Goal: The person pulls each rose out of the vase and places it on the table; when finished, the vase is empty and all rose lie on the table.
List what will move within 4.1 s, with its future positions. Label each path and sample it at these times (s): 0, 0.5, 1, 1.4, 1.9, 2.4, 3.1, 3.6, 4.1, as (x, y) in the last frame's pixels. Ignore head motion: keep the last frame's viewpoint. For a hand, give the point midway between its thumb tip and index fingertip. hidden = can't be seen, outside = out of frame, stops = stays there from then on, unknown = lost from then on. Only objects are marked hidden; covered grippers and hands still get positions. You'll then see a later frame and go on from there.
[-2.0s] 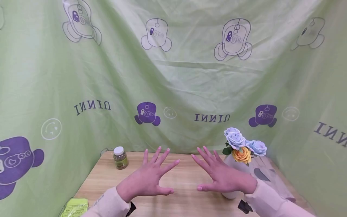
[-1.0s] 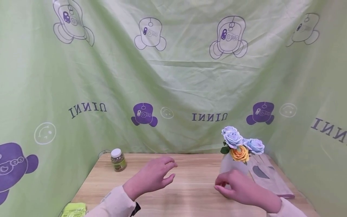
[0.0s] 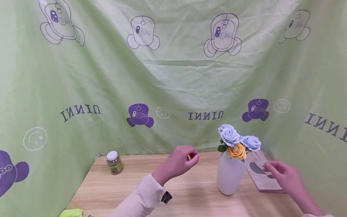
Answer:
pale blue rose: (230, 137) (230, 137) (230, 137) (232, 138) (232, 137) (228, 134) (227, 132) (227, 129) (228, 127)
left hand: (199, 159) (215, 145) (227, 144) (229, 144) (231, 144) (229, 143) (228, 139) (228, 137) (229, 135)
right hand: (266, 166) (253, 157) (246, 156) (245, 157) (244, 156) (243, 156) (247, 156) stops

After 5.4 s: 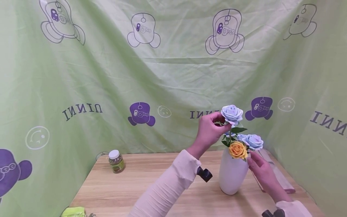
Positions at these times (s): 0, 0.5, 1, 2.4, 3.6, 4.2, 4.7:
pale blue rose: (232, 115) (232, 106) (231, 98) (224, 80) (209, 73) (202, 93) (201, 110)
left hand: (231, 123) (232, 116) (231, 108) (226, 91) (213, 83) (206, 102) (204, 119)

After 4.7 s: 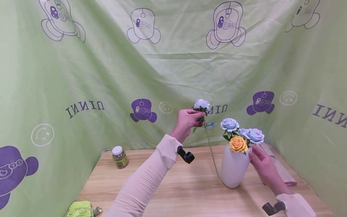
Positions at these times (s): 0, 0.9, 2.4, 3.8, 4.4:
pale blue rose: (202, 105) (206, 129) (209, 156) (209, 163) (207, 167)
left hand: (206, 114) (208, 138) (211, 165) (210, 172) (208, 173)

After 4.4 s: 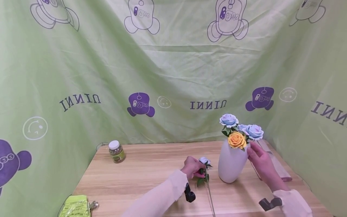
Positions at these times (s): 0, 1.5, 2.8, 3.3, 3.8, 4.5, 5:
pale blue rose: (229, 121) (229, 121) (229, 121) (230, 121) (228, 118) (227, 111) (230, 107)
left hand: (205, 168) (206, 155) (229, 130) (231, 132) (231, 129) (230, 122) (231, 117)

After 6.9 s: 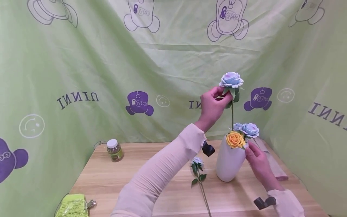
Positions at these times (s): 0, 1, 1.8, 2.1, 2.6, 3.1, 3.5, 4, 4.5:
pale blue rose: (232, 81) (219, 56) (199, 104) (193, 125) (187, 145) (187, 154) (186, 156) (185, 159) (183, 162)
left hand: (232, 92) (222, 69) (202, 114) (196, 134) (189, 155) (189, 164) (188, 166) (187, 169) (184, 171)

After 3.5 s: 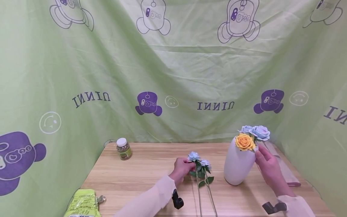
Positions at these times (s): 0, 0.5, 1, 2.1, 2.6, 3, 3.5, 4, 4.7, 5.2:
orange rose: (245, 142) (245, 142) (245, 142) (245, 142) (245, 142) (245, 142) (245, 142) (245, 142) (244, 139) (244, 134)
left hand: (195, 167) (194, 170) (191, 172) (200, 169) (221, 150) (231, 148) (241, 146) (246, 145) (246, 142) (247, 136)

